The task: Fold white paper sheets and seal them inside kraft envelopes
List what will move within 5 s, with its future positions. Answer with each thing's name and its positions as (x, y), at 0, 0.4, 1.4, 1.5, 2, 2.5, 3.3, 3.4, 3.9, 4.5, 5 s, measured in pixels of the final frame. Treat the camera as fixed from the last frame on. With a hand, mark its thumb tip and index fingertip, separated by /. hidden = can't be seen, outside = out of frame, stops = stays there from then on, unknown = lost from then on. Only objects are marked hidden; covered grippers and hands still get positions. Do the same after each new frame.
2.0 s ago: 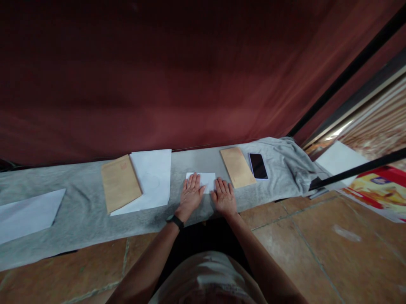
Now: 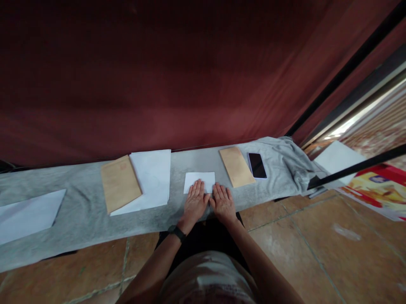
left hand: (207, 195)/(203, 183) (198, 194)/(193, 183) (207, 190)/(208, 180) (207, 187)/(208, 178) (198, 182)/(197, 173) (199, 182)/(197, 175) (197, 196)/(202, 193) (196, 199)/(202, 193) (200, 194)/(203, 179) (199, 192)/(193, 179) (196, 196)/(192, 184)
right hand: (211, 199)/(213, 186) (211, 198)/(214, 186) (209, 193)/(208, 181) (208, 192)/(208, 181) (207, 192)/(211, 180) (211, 190)/(212, 181) (220, 188)/(218, 181) (217, 190)/(213, 182) (200, 190)/(199, 180) (205, 188)/(209, 176) (211, 191)/(214, 179)

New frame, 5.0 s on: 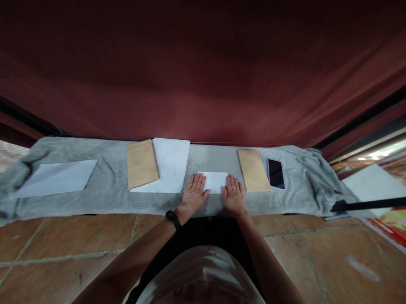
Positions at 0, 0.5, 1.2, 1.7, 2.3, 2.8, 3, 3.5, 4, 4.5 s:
left hand: (208, 191)/(206, 178) (208, 191)/(206, 178) (208, 191)/(205, 178) (218, 197)/(221, 184) (210, 196)/(210, 182) (205, 195)/(201, 181) (205, 195)/(200, 182) (204, 195)/(199, 182) (203, 195)/(200, 182) (214, 187)/(213, 176)
right hand: (224, 189)/(228, 178) (217, 196)/(218, 184) (220, 199)/(225, 187) (222, 199)/(226, 187) (220, 198)/(226, 185) (222, 200)/(228, 188) unknown

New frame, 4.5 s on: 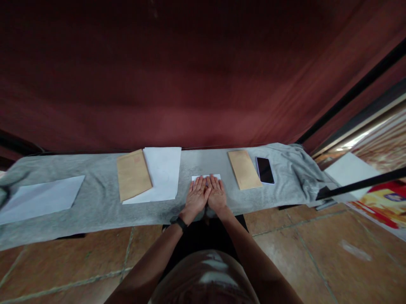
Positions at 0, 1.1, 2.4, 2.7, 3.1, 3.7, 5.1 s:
left hand: (208, 190)/(206, 179) (197, 189)/(194, 178) (207, 196)/(209, 183) (205, 195)/(205, 183) (202, 194)/(199, 182) (200, 194)/(196, 182) (196, 193)/(193, 182)
right hand: (209, 190)/(207, 178) (217, 188)/(221, 178) (207, 192)/(208, 183) (208, 193)/(209, 183) (212, 194)/(215, 182) (216, 194)/(219, 183) (219, 197)/(222, 185)

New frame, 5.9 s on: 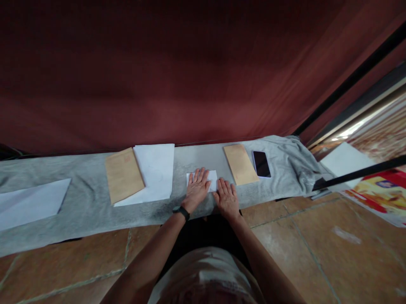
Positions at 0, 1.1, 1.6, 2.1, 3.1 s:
left hand: (209, 182)/(207, 172) (198, 185)/(193, 174) (197, 185)/(193, 174) (194, 182)/(192, 174) (191, 183)/(189, 187)

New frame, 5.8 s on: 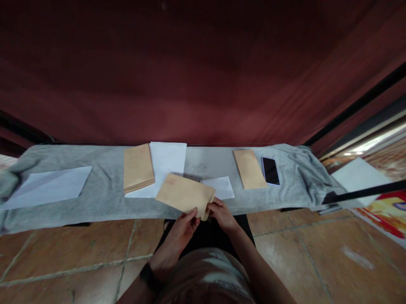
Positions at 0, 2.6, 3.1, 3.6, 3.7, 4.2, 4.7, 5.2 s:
folded white paper sheet: (218, 188) (218, 188) (218, 188) (218, 188) (218, 188) (217, 189) (228, 178) (218, 192)
kraft envelope: (185, 196) (204, 228) (209, 232) (196, 215) (188, 207) (179, 202) stops
right hand: (206, 203)/(201, 202) (203, 228)/(196, 213) unknown

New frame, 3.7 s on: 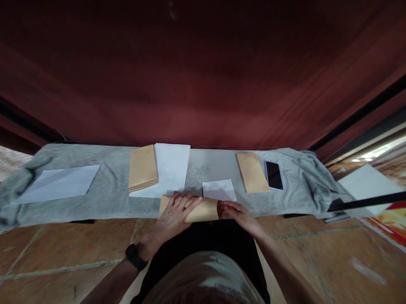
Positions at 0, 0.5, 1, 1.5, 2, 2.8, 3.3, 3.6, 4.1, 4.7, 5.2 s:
folded white paper sheet: (219, 190) (219, 191) (230, 181) (220, 195) (218, 196) (217, 193) (220, 190) hidden hidden hidden hidden
kraft envelope: (190, 209) (180, 203) (180, 203) (179, 205) (190, 203) (191, 202) (193, 200) (202, 187) (204, 181) (209, 173) (210, 175)
left hand: (189, 218)/(200, 199) (184, 212)/(184, 189) (184, 213)/(184, 190) (184, 214)/(185, 190) (193, 214)/(195, 190) (197, 213)/(201, 190) (198, 210)/(202, 188) (199, 202)/(197, 183) (209, 197)/(206, 194) (205, 186)/(204, 183) (200, 183)/(200, 175)
right hand: (224, 207)/(219, 205) (227, 193)/(231, 188) (241, 185)/(240, 187) (234, 195)/(233, 199) (220, 197)/(218, 201) (214, 199)/(213, 203) (219, 198)/(221, 191) (223, 194)/(221, 195) (220, 195)/(219, 192) (226, 190)/(223, 191) (224, 195)/(219, 189)

